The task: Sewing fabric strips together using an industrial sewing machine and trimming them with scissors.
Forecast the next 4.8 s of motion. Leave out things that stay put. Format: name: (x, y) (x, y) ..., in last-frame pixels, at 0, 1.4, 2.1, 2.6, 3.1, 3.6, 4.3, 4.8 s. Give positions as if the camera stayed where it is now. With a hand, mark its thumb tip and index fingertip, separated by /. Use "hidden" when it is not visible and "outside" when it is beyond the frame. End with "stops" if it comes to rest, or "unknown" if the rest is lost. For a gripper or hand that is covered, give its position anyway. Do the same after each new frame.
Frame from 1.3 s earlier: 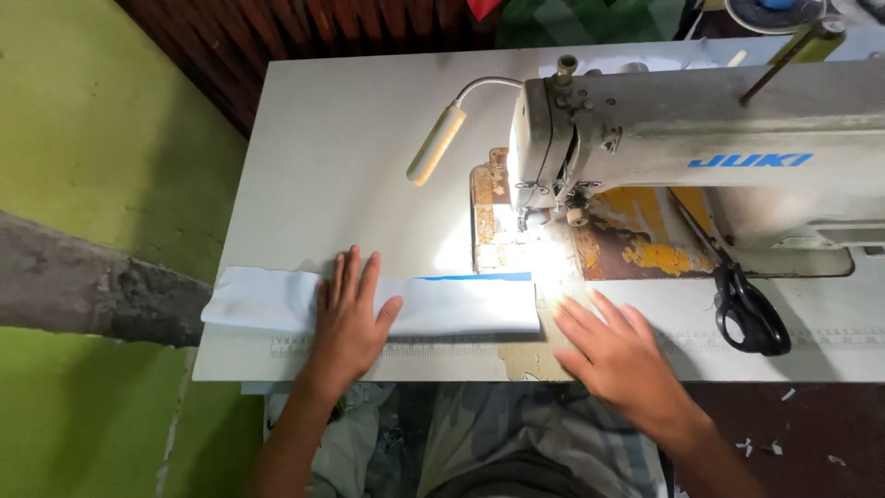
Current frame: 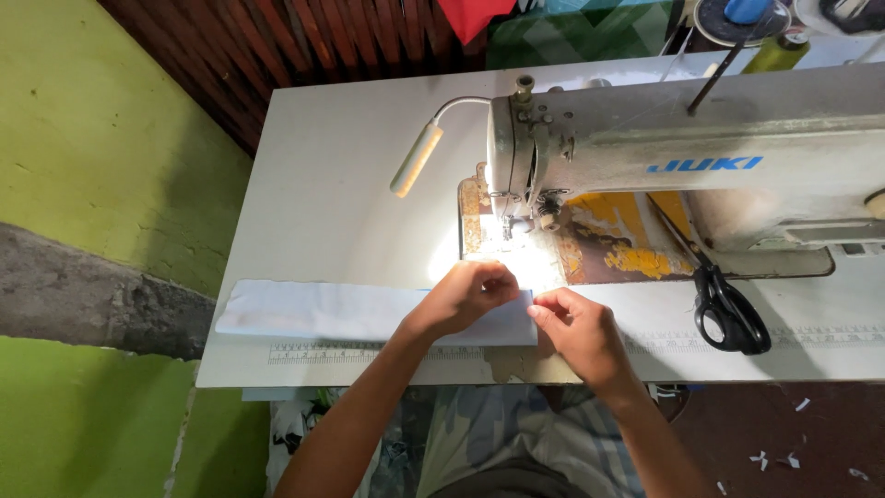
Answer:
pale blue folded fabric strip: (376, 313) (364, 295) (368, 295) (363, 281) (363, 276) (361, 265) stops
left hand: (515, 297)/(513, 293) (509, 262)/(495, 275) (507, 265)/(509, 267) (503, 291)/(507, 263) (505, 286)/(507, 256) (500, 270)/(502, 240) (502, 271)/(513, 246) (501, 268)/(511, 245)
right hand: (535, 309)/(532, 307) (519, 355)/(518, 303) (511, 367)/(524, 304) (510, 345)/(512, 280) (510, 339)/(512, 277) (508, 317)/(511, 259) (540, 233)/(536, 229) (552, 242)/(536, 227)

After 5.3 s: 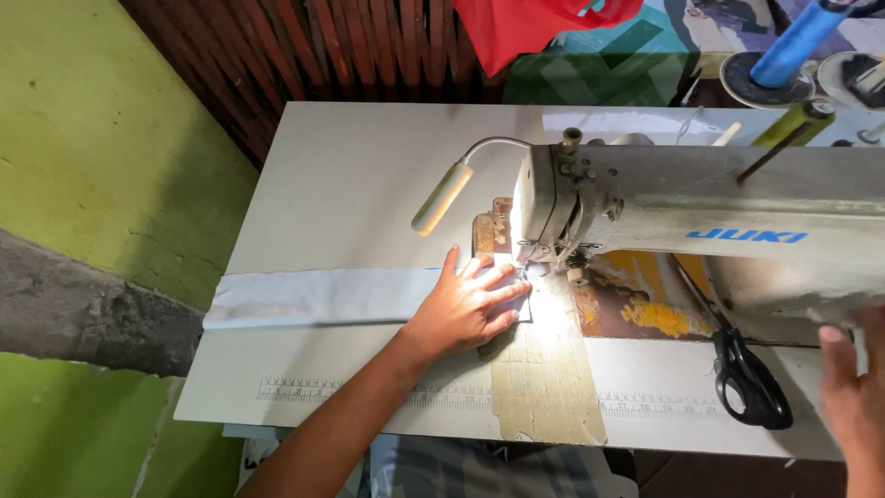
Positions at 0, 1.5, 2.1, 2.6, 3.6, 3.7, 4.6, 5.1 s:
pale blue folded fabric strip: (365, 296) (367, 295) (370, 282) (376, 263) (375, 257) (374, 258) (374, 260) (367, 268)
black-handled scissors: (730, 344) (730, 344) (730, 344) (730, 344) (730, 344) (730, 344) (732, 346) (630, 407)
left hand: (515, 314)/(529, 286) (497, 335)/(513, 332) (489, 321)/(516, 310) (488, 292)/(515, 286) (486, 290)/(511, 282) (490, 290)/(513, 283) (502, 236)/(500, 229) (491, 246)/(473, 267)
right hand: (832, 330)/(852, 307) (537, 345)/(541, 342) (550, 328)/(543, 326) (551, 307)/(536, 299) (793, 337)/(794, 327) (794, 343)/(801, 334) (737, 392)/(765, 373) (673, 444)/(638, 451)

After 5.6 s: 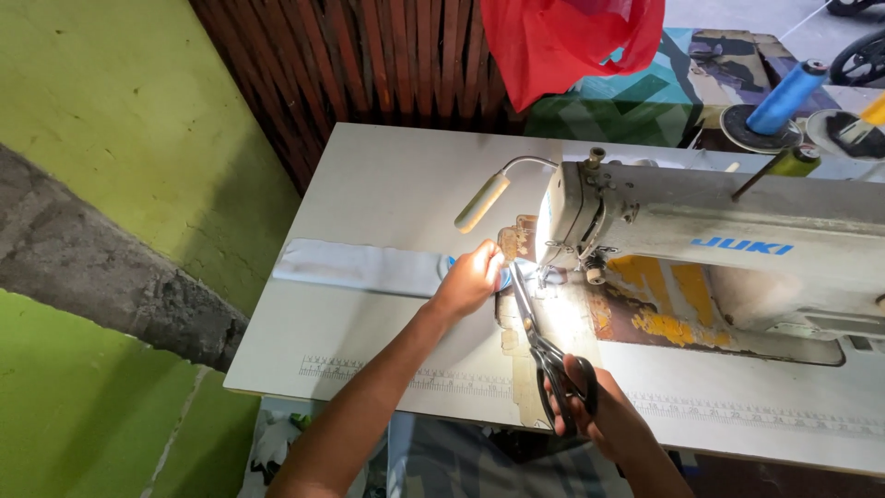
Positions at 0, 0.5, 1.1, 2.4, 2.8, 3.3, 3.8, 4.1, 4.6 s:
pale blue folded fabric strip: (401, 271) (412, 271) (479, 319) (452, 304) (452, 304) (440, 283) stops
black-handled scissors: (542, 349) (567, 382) (688, 319) (713, 320) stops
left hand: (498, 256)/(493, 272) (402, 206)/(407, 201) (502, 400)/(520, 392) (539, 321)/(532, 320) (549, 320)/(542, 321) (530, 298)/(527, 293) (536, 318)/(537, 317) (538, 333)/(546, 311) (534, 331)/(546, 306)
right hand: (572, 354)/(545, 392) (579, 396)/(570, 424) (718, 351)/(724, 336) (561, 358)/(557, 364) (567, 360)/(565, 367) (548, 341)/(551, 357) (552, 341)/(558, 351) (555, 342)/(559, 355) (547, 321)/(552, 308)

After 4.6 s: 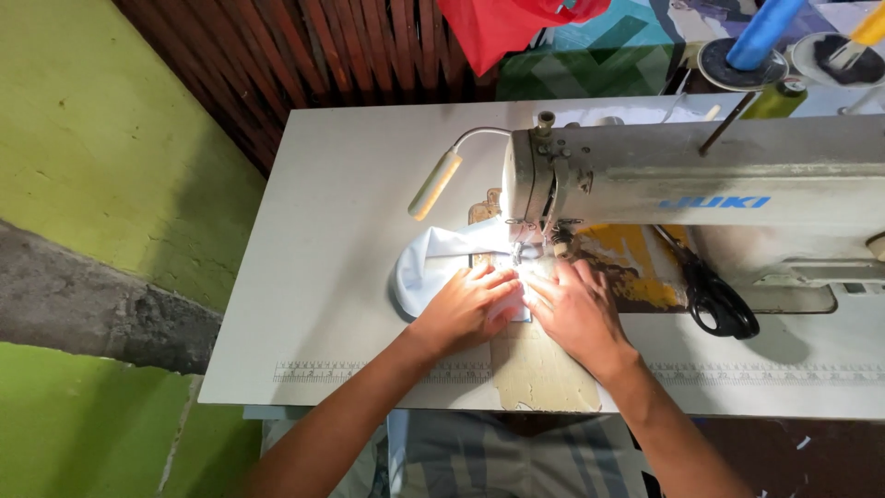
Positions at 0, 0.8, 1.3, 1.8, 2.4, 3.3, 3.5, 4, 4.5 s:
pale blue folded fabric strip: (419, 270) (414, 267) (414, 262) (412, 261) (413, 262) (414, 263) (415, 260) (414, 253) (416, 240)
left hand: (511, 313)/(522, 285) (509, 295)/(512, 274) (508, 294)/(512, 274) (508, 294)/(511, 271) (507, 298)/(509, 276) (493, 315)/(512, 310) (491, 317)/(517, 312) (488, 302)/(511, 294) (486, 282)/(508, 273)
right hand: (524, 301)/(529, 286) (513, 291)/(537, 282) (516, 289)/(533, 285) (794, 278)/(830, 259) (795, 307)/(795, 312) (535, 321)/(532, 317) (536, 323)/(533, 318) (534, 306)/(532, 304) (542, 291)/(539, 285)

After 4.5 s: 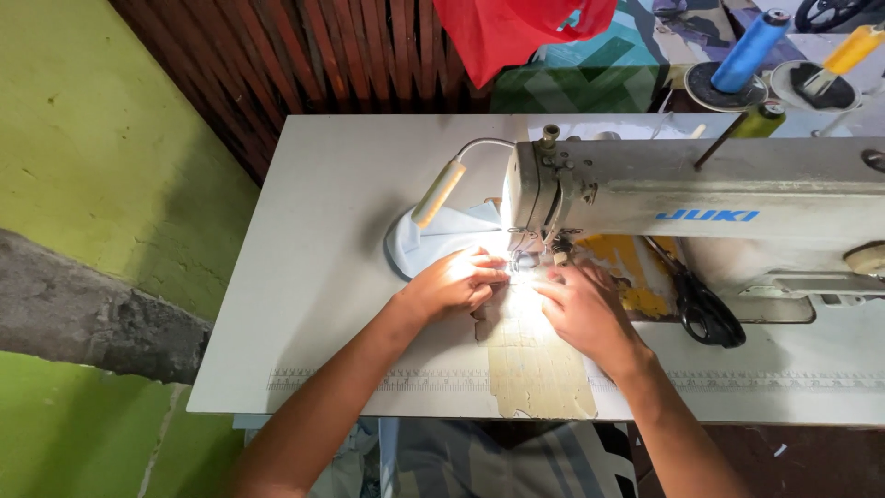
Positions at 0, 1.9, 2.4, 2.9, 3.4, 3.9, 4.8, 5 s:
pale blue folded fabric strip: (415, 245) (419, 223) (374, 208) (361, 265) (362, 333) (362, 339) (376, 314) (375, 316)
black-handled scissors: (687, 288) (687, 288) (687, 288) (687, 288) (688, 310) (477, 373) (546, 440) (534, 429)
left hand: (485, 287)/(506, 279) (491, 253)/(501, 248) (443, 221)/(458, 207) (421, 258)/(430, 235) (437, 303)/(414, 288) (438, 307)/(411, 288) (439, 366)/(438, 336) (434, 378)/(441, 340)

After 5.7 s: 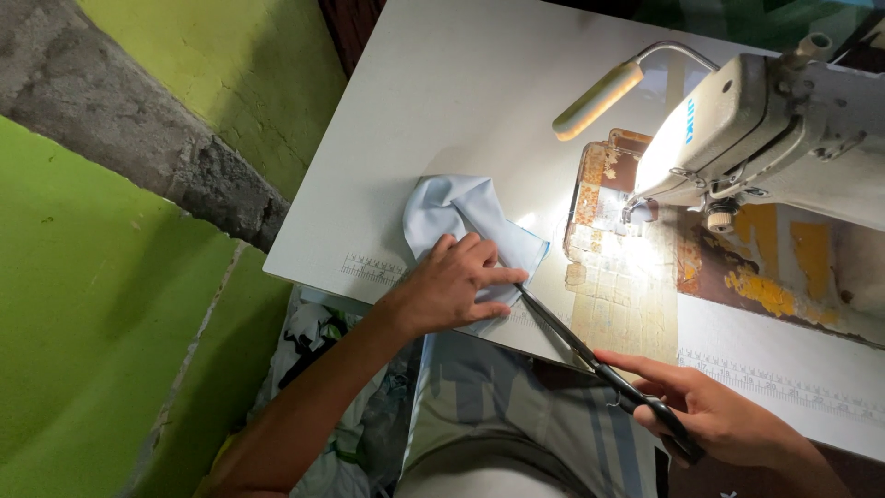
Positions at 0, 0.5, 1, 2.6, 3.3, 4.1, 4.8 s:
pale blue folded fabric strip: (460, 230) (456, 230) (452, 243) (455, 243) (451, 304) (466, 309) (503, 321)
black-handled scissors: (615, 380) (643, 416) (586, 405) (611, 382) (585, 408) (582, 395) (820, 323)
left hand: (508, 312)/(526, 276) (523, 308)/(539, 294) (541, 321)/(545, 288) (530, 224)/(543, 226) (521, 298)/(529, 320) (538, 314)/(537, 315) (498, 309)/(488, 303)
right hand: (634, 407)/(595, 353) (661, 479)/(643, 398) (571, 474)/(583, 390) (612, 425)/(615, 370) (596, 461)/(587, 401) (581, 443)/(585, 387) (803, 371)/(837, 327)

